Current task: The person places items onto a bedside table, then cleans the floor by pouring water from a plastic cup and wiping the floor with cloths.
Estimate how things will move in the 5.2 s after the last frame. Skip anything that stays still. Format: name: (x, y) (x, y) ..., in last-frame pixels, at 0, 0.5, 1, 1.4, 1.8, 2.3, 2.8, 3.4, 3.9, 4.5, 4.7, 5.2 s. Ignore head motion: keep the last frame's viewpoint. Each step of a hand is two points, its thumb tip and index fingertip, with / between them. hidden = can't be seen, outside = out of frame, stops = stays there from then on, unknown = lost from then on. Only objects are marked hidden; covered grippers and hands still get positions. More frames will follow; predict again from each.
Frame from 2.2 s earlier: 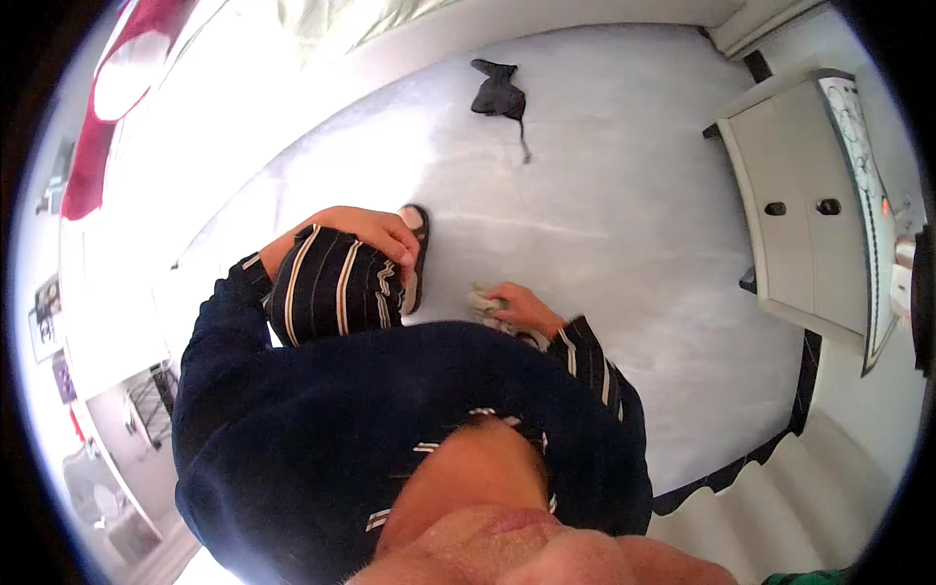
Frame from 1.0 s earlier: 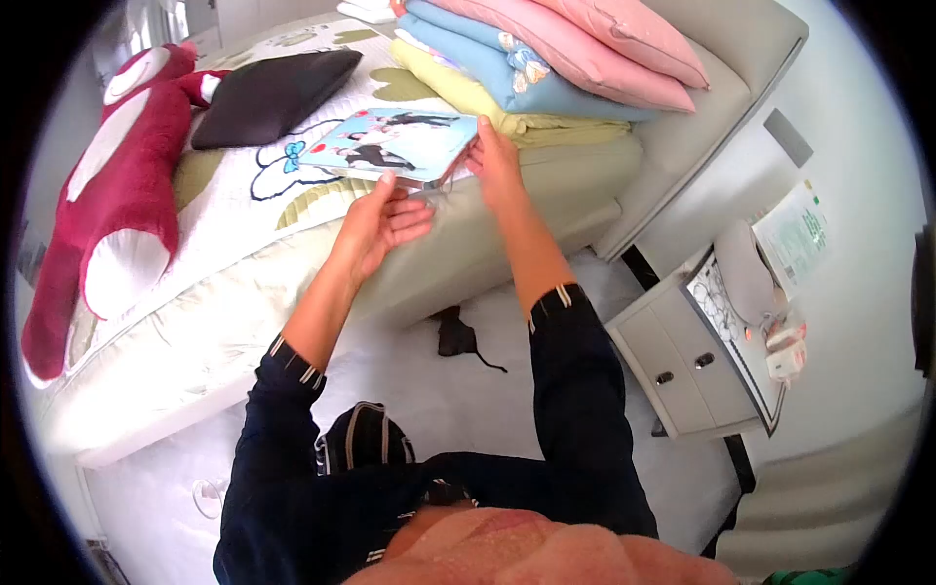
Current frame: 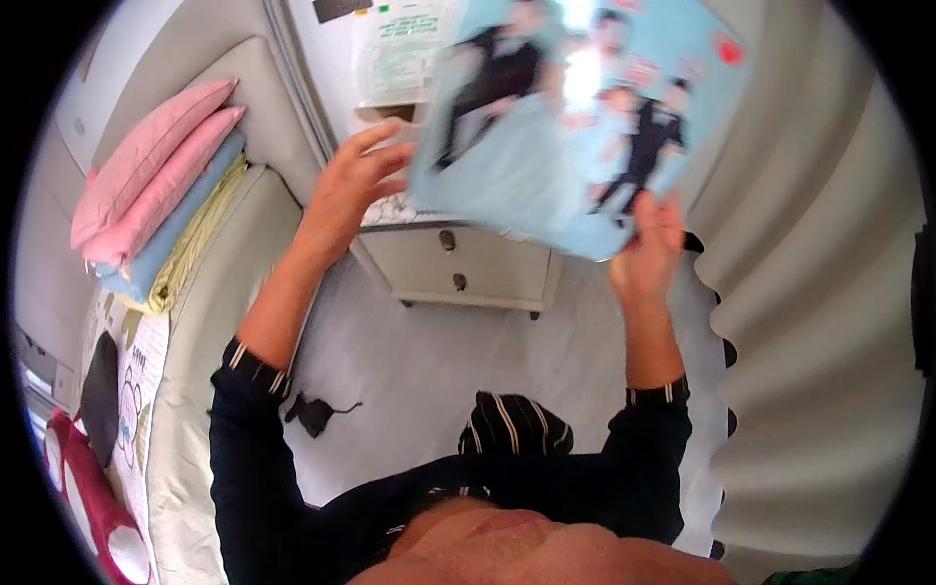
light blue family photo plaque: (573, 117) (665, 83) (539, 71) (521, 72) (500, 63) stops
white and orange tissue pack: (544, 134) (529, 136) (507, 161) (513, 154) (503, 142) (481, 142) stops
black cloth with strap: (312, 414) (312, 414) (312, 414) (312, 414) (312, 414) (312, 414) (312, 414) (309, 418) (347, 441) (312, 472) (355, 503) (437, 319)
left hand: (381, 152)/(390, 127) (515, 147)/(514, 114) (491, 173)/(501, 132) (495, 168)/(503, 124) (479, 156)/(484, 118) (357, 271)/(362, 237) (294, 459)/(294, 441) (315, 523)/(310, 511) (333, 563)/(331, 555) (343, 547)/(342, 535) (338, 524)/(337, 511) (424, 513)/(431, 501)
right hand: (644, 201)/(642, 163) (670, 128)/(673, 119) (569, 93)/(566, 89) (549, 92)/(553, 88) (584, 123)/(584, 118) (582, 273)/(578, 281) (535, 323)/(533, 327) (313, 423)/(301, 405) (350, 431)/(340, 422) (320, 468)/(317, 468) (365, 495)/(357, 494) (440, 325)/(448, 313)

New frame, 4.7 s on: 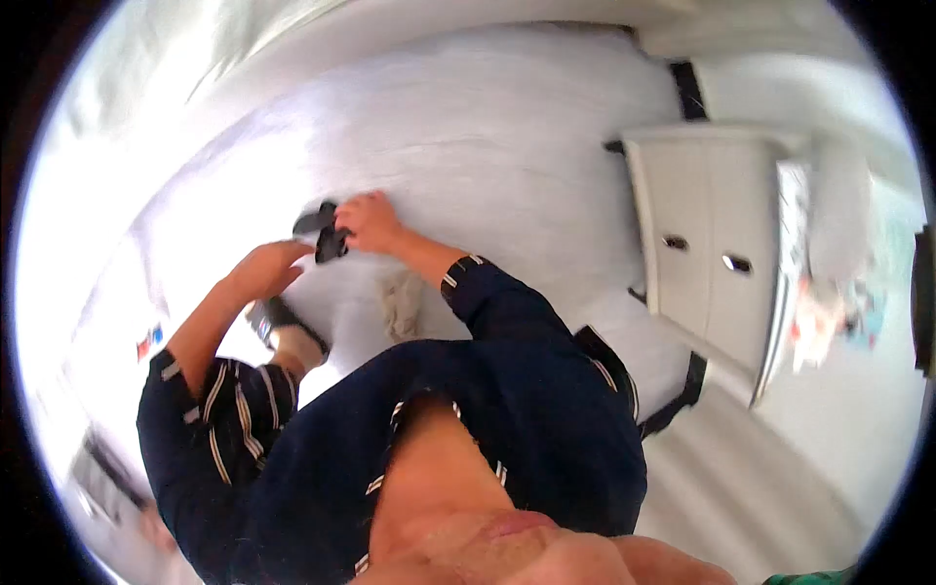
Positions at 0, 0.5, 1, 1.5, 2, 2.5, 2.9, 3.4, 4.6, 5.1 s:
white and orange tissue pack: (816, 322) (816, 322) (816, 322) (816, 322) (816, 322) (816, 322) (816, 322) (831, 284) (818, 327) (816, 337)
black cloth with strap: (325, 231) (604, 189) (520, 178) (429, 202) (432, 213) (446, 235) (442, 222) stops
left hand: (297, 271)/(310, 250) (409, 350)/(424, 338) (436, 203)/(452, 184) (404, 298)/(430, 289) (394, 324)/(409, 310) (425, 195)/(449, 171) (394, 241)/(409, 224) (387, 244)/(403, 232) (535, 221)/(558, 213) (448, 221)/(469, 212)
right hand: (349, 238)/(342, 228) (602, 198)/(615, 199) (520, 207)/(531, 187) (437, 237)/(439, 214) (447, 229)/(439, 209) (467, 215)/(464, 185) (828, 333)/(848, 323) (819, 319)/(848, 334) (814, 384)/(842, 394) (814, 280)/(815, 271)

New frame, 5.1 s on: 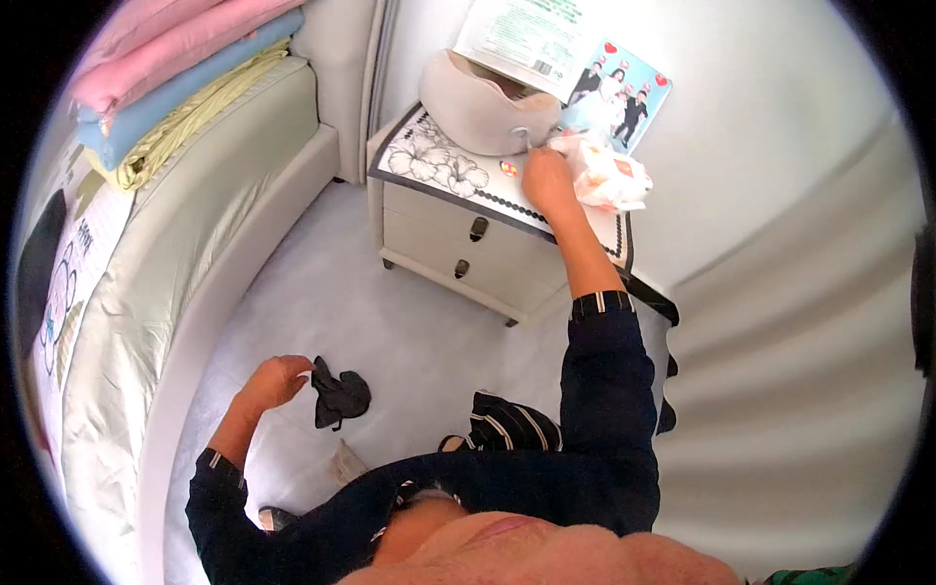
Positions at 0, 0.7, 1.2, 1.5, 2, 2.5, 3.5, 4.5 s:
black cloth with strap: (338, 395) (338, 395) (338, 395) (338, 395) (312, 389) (349, 440) (546, 386) (313, 546)
beige rag: (347, 464) (347, 464) (347, 464) (347, 464) (347, 464) (347, 464) (368, 525) (374, 574)
left hand: (303, 381)/(309, 369) (297, 403)/(303, 393) (241, 422)/(245, 412) (227, 453)/(229, 442) (241, 481)/(243, 471) (327, 470)/(334, 469) (384, 545)/(393, 518) outside/(367, 573)
right hand: (532, 167)/(531, 161) (534, 175)/(533, 165) (494, 231)/(490, 215) (414, 312)/(405, 292) (323, 404)/(313, 387) (353, 463)/(343, 447) (540, 399)/(546, 385) (325, 558)/(312, 555)

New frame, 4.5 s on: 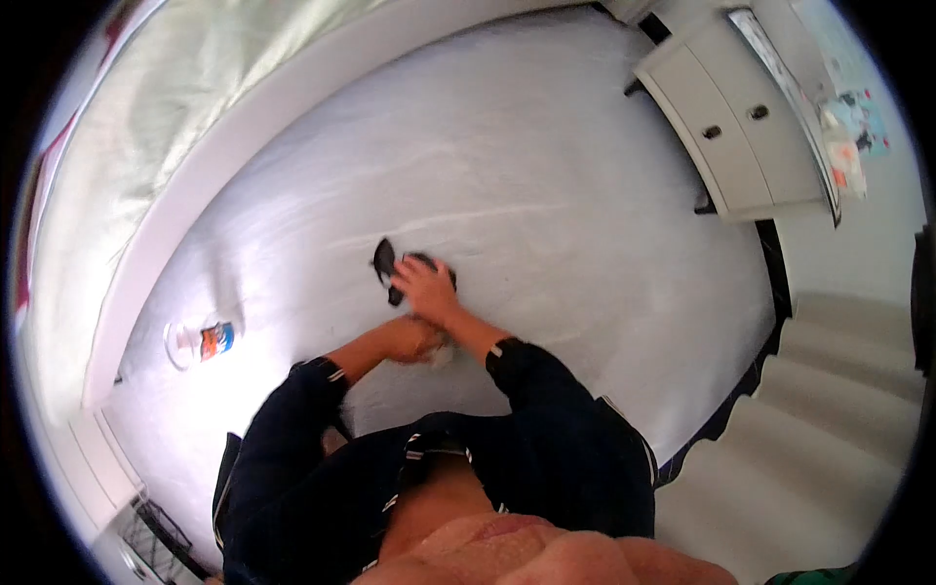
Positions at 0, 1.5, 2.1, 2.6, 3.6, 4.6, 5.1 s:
black cloth with strap: (407, 272) (282, 160) (561, 298) (445, 369) (565, 133) (632, 36) (607, 23)
beige rag: (436, 348) hidden (381, 181) (406, 227) (405, 120) (494, 58) (490, 66)
left hand: (430, 356)/(439, 339) (402, 211)/(394, 185) (401, 202)/(395, 173) (415, 241)/(422, 226) (409, 138)/(415, 116) (496, 75)/(498, 53) (495, 82)/(492, 63)
right hand: (411, 292)/(399, 280) (285, 180)/(274, 176) (543, 312)/(559, 293) (433, 390)/(440, 368) (550, 134)/(560, 124) (628, 27)/(636, 24) (600, 21)/(610, 16)

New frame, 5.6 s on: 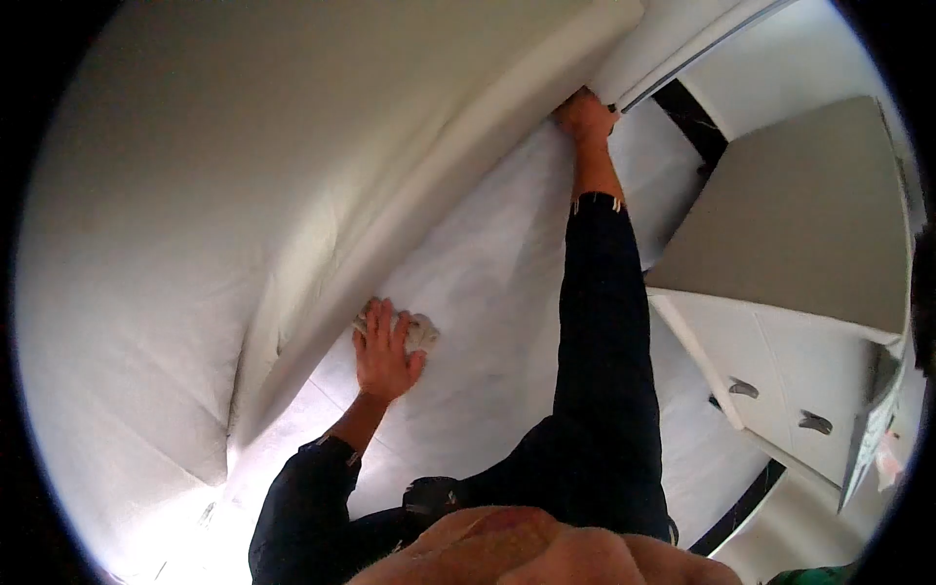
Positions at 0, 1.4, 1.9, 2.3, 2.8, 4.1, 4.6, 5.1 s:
black cloth with strap: (588, 99) (306, 488) (425, 394) (441, 261) (328, 494) (338, 379) (345, 533) (368, 505)
beige rag: (399, 331) (311, 553) (277, 486) (280, 485) (286, 492) (306, 510) (280, 512) (287, 459)
left hand: (417, 352)/(402, 315) (296, 553)/(303, 537) (292, 493)/(274, 479) (296, 492)/(275, 479) (302, 497)/(282, 485) (323, 517)/(304, 503) (284, 521)/(270, 508) (306, 468)/(288, 448)
right hand: (555, 101)/(572, 86) (324, 500)/(304, 496) (434, 402)/(435, 379) (431, 275)/(436, 249) (329, 492)/(325, 484) (339, 387)/(330, 363) (363, 533)/(344, 537) (374, 520)/(370, 511)

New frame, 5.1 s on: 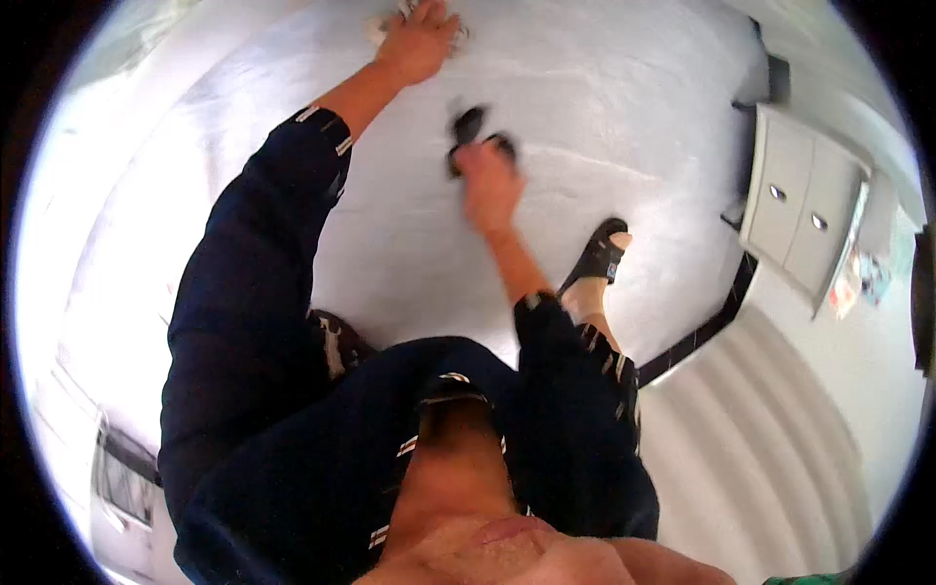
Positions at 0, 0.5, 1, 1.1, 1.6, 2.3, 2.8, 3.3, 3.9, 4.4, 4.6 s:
black cloth with strap: (477, 142) (555, 193) (460, 296) (501, 311) (653, 197) (526, 321) (466, 296) (620, 259) (636, 259) (479, 202) (565, 148)
beige rag: (417, 29) (412, 151) (409, 163) (415, 174) (412, 172) (428, 184) (495, 182) (505, 72) (517, 77) (493, 109) (492, 106)
left hand: (444, 48)/(445, 12) (407, 182)/(436, 165) (402, 180)/(425, 153) (408, 192)/(435, 163) (399, 190)/(436, 164) (425, 199)/(447, 178) (493, 188)/(515, 182) (509, 91)/(526, 69) (522, 104)/(537, 77) (493, 134)/(510, 115) (496, 132)/(512, 110)
right hand: (471, 169)/(469, 155) (555, 222)/(558, 202) (465, 313)/(457, 303) (510, 318)/(513, 304) (637, 202)/(646, 194) (525, 331)/(531, 318) (464, 309)/(468, 291) (625, 264)/(638, 257) (620, 254)/(636, 254) (479, 218)/(477, 196) (577, 147)/(581, 130)

